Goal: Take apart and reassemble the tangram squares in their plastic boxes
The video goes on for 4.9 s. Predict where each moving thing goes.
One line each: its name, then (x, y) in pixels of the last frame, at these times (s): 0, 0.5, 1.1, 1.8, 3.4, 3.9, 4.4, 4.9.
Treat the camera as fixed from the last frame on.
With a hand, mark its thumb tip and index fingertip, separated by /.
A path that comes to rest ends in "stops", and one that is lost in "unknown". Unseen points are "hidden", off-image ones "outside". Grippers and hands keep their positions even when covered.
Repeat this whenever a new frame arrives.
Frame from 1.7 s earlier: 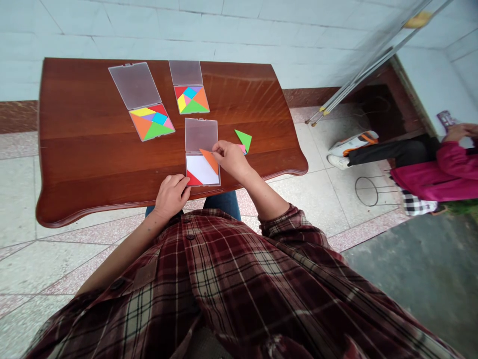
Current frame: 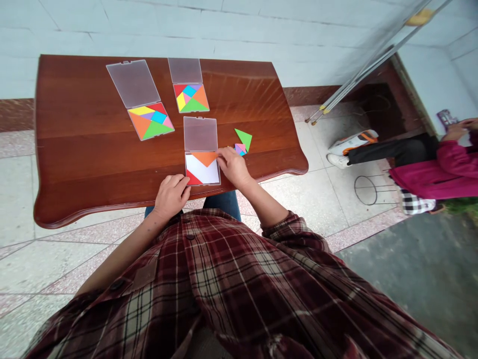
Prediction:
large green tangram triangle: (245, 138) (245, 138) (245, 138) (245, 138) hidden (225, 160) (217, 172) (214, 171)
right hand: (219, 159)/(213, 156) (216, 160)/(214, 151) (216, 160)/(210, 152) (220, 157)/(219, 148) unknown

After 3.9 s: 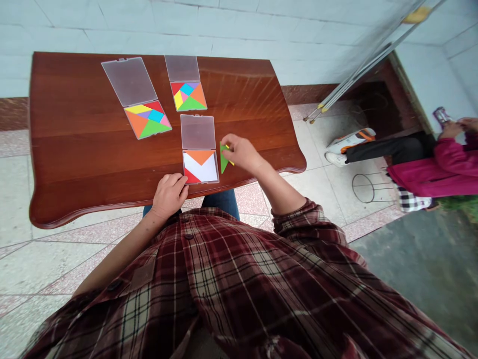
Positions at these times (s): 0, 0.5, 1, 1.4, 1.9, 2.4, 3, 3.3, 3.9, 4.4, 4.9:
large green tangram triangle: (223, 159) (215, 171) (211, 170) (213, 174) (211, 166) (210, 164) stops
yellow tangram parallelogram: (231, 162) (231, 162) (231, 162) (231, 162) (231, 162) (231, 162) (231, 162) (231, 152) (228, 154) (229, 158) (207, 175)
right hand: (225, 152)/(222, 148) (209, 162)/(211, 164) (205, 160)/(207, 159) (209, 166)/(203, 165) (218, 155)/(213, 154) (209, 173)/(210, 167) (241, 153)/(239, 150) (227, 159)/(230, 150) (227, 159)/(231, 154) (230, 163)/(231, 158) (212, 179)/(208, 173)

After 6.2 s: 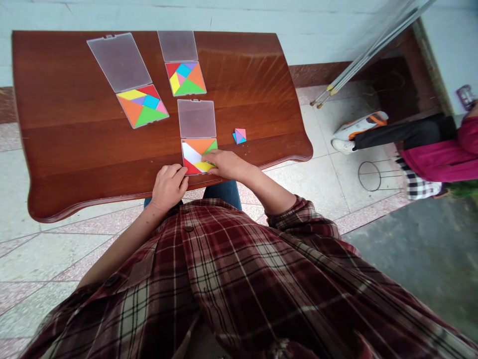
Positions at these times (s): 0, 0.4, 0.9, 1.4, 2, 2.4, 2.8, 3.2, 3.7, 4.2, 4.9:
yellow tangram parallelogram: (204, 167) (202, 166) (202, 167) (200, 165) (203, 167) (191, 153) (188, 153) stops
right hand: (210, 172)/(203, 164) (210, 169)/(202, 164) (205, 166)/(202, 161) (205, 170)/(202, 163) (205, 166)/(204, 165) (193, 148)/(192, 149) (191, 145)/(189, 149) (194, 155)/(189, 156) (243, 135)/(242, 130) (245, 131)/(244, 127) (245, 131)/(245, 126)

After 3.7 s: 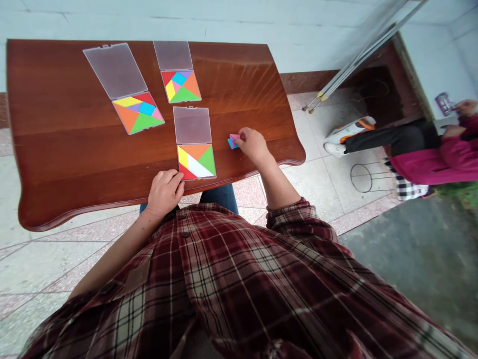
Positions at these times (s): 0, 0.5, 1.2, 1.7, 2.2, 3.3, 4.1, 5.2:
blue tangram square: (233, 146) (233, 146) (233, 146) (235, 141) (235, 142) (195, 172) stops
right hand: (238, 140)/(237, 136) (240, 136)/(239, 133) (240, 137)/(240, 131) (231, 146)/(234, 136) (240, 144)/(234, 138) (203, 172)/(194, 170) unknown

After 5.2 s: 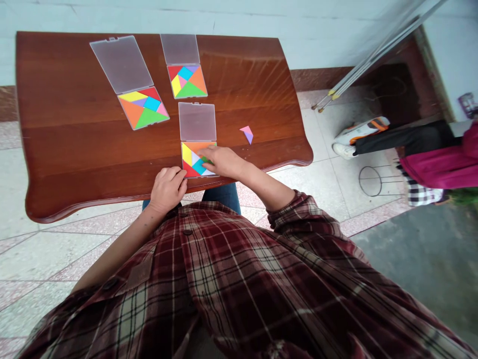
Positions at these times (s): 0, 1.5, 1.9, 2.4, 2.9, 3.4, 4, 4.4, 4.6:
small pink tangram triangle: (246, 130) (242, 129) (241, 124) (233, 128) (215, 144) (218, 153) stops
right hand: (205, 163)/(199, 156) (243, 132)/(243, 130) (243, 125)/(243, 127) (231, 127)/(232, 127) (215, 144)/(218, 144) (216, 150)/(217, 151) (216, 149)/(218, 154) stops

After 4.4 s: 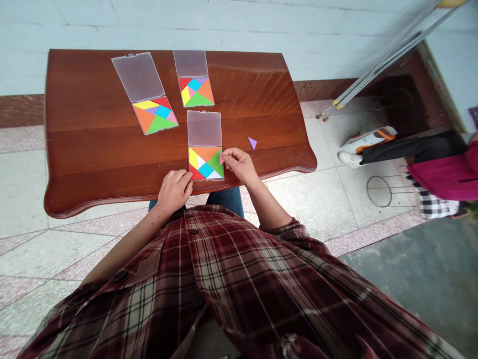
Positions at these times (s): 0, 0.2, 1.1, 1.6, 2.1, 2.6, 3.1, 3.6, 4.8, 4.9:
small pink tangram triangle: (222, 159) (222, 159) (215, 161) (201, 161) stops
small purple tangram triangle: (252, 144) (252, 144) (252, 144) (252, 144) (252, 144) (252, 144) (252, 144) (252, 144) (213, 175) (213, 175)
right hand: (221, 154)/(223, 159) (222, 155)/(223, 159) (215, 158)/(216, 161) (202, 163)/(202, 163) (206, 159)/(205, 161) (206, 163)/(204, 165) (259, 143)/(259, 140) (251, 147)/(253, 143) (215, 174)/(212, 178) (215, 175)/(212, 177)

